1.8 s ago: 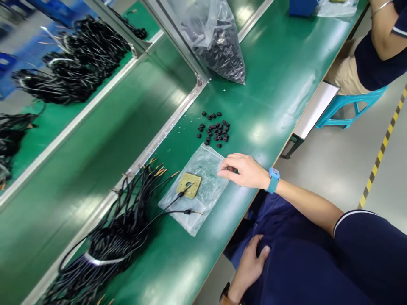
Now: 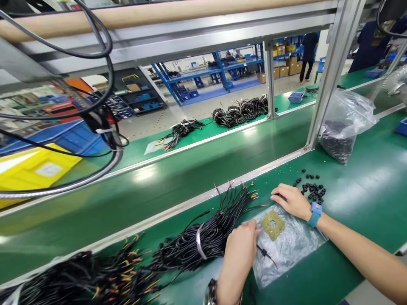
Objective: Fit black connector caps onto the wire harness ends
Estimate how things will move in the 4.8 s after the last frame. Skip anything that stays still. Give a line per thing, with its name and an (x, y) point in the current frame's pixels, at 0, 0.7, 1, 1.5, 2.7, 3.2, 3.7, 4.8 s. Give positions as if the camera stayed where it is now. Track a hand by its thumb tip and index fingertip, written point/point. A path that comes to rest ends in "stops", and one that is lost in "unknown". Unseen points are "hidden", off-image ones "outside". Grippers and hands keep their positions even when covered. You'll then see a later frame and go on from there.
black cable with colored wire tips: hidden (264, 224) (264, 226) (263, 223) (265, 225) (261, 216) (262, 216) (264, 222)
small black connector cap: hidden hidden hidden hidden (277, 209) (273, 204) (272, 206) (267, 221)
left hand: (255, 230)/(255, 232) (260, 225)/(263, 229) (259, 227)/(264, 231) (258, 224)/(262, 231) (259, 227)/(260, 232) (257, 220)/(258, 224) (259, 221)/(260, 225) (261, 223)/(264, 229)
right hand: (272, 197)/(272, 198) (273, 205)/(271, 205) (276, 219)/(271, 221) (277, 225)/(269, 227) (274, 212)/(270, 210) (273, 204)/(271, 203) (272, 206)/(270, 205) (270, 222)/(265, 224)

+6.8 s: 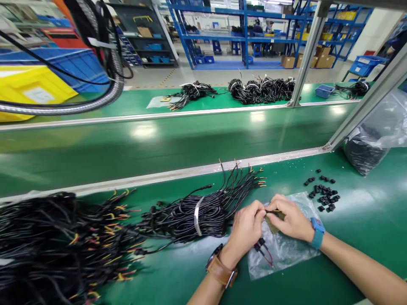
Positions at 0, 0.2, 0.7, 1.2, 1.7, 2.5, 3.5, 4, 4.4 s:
black cable with colored wire tips: (265, 211) (263, 211) (263, 212) (263, 209) (264, 209) (268, 232) stops
small black connector cap: (268, 212) (266, 211) (266, 211) (266, 209) (266, 209) (265, 233) stops
small black connector cap: hidden hidden hidden hidden hidden hidden (283, 197) (279, 203) (280, 206)
left hand: (262, 212)/(264, 218) (260, 212)/(263, 217) (259, 212)/(261, 219) (259, 209)/(261, 215) (259, 209)/(262, 215) (251, 205)/(253, 197) (257, 214)/(258, 219) (255, 214)/(256, 221) (258, 214)/(258, 221)
right hand: (270, 214)/(267, 216) (271, 214)/(268, 214) (268, 214)/(266, 216) (269, 213)/(264, 209) (269, 212)/(264, 209) (303, 184)/(303, 186) (282, 200)/(278, 199) (279, 207)/(277, 211) (279, 209)/(277, 212)

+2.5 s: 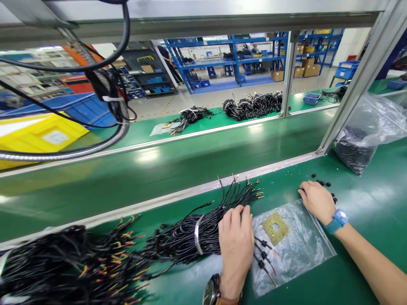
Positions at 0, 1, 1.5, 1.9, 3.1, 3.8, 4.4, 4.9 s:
black cable with colored wire tips: hidden (264, 225) (265, 225) (265, 225) (267, 221) (266, 220) (266, 216) (267, 217)
small black connector cap: hidden (281, 206) (277, 213) (278, 216) (278, 212) (281, 203) stops
left hand: (250, 218)/(252, 210) (258, 227)/(260, 232) (257, 227)/(258, 235) (260, 226)/(260, 234) (260, 224)/(257, 235) (262, 224)/(263, 230) (262, 224)/(264, 225) (263, 224)/(265, 226)
right hand: (301, 190)/(301, 193) (281, 210)/(276, 208) (277, 217)/(276, 221) (277, 219)/(276, 223) (277, 217)/(273, 216) (283, 206)/(275, 202) (281, 207)/(279, 205) (281, 207)/(279, 205)

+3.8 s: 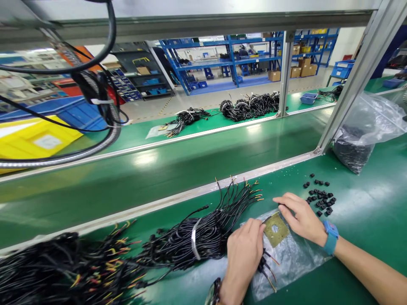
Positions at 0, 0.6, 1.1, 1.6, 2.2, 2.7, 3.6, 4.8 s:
black cable with colored wire tips: (265, 222) (265, 217) (265, 218) (266, 219) (267, 222) (268, 226) (270, 229) (270, 231)
small black connector cap: (280, 204) (279, 205) (279, 206) (279, 207) (275, 218) (272, 226) (272, 229) (273, 231)
left hand: (261, 225)/(262, 231) (261, 226)/(263, 227) (262, 226)/(264, 228) (263, 225)/(263, 230) (264, 227)/(267, 228) (265, 230)/(269, 236) (267, 231)/(270, 238) (267, 234)/(269, 245)
right hand: (282, 207)/(274, 203) (279, 208)/(277, 206) (280, 208)/(277, 206) (280, 209)/(277, 207) (278, 220)/(273, 219) (276, 226)/(272, 228) (272, 225)/(275, 233) (272, 235)/(276, 240)

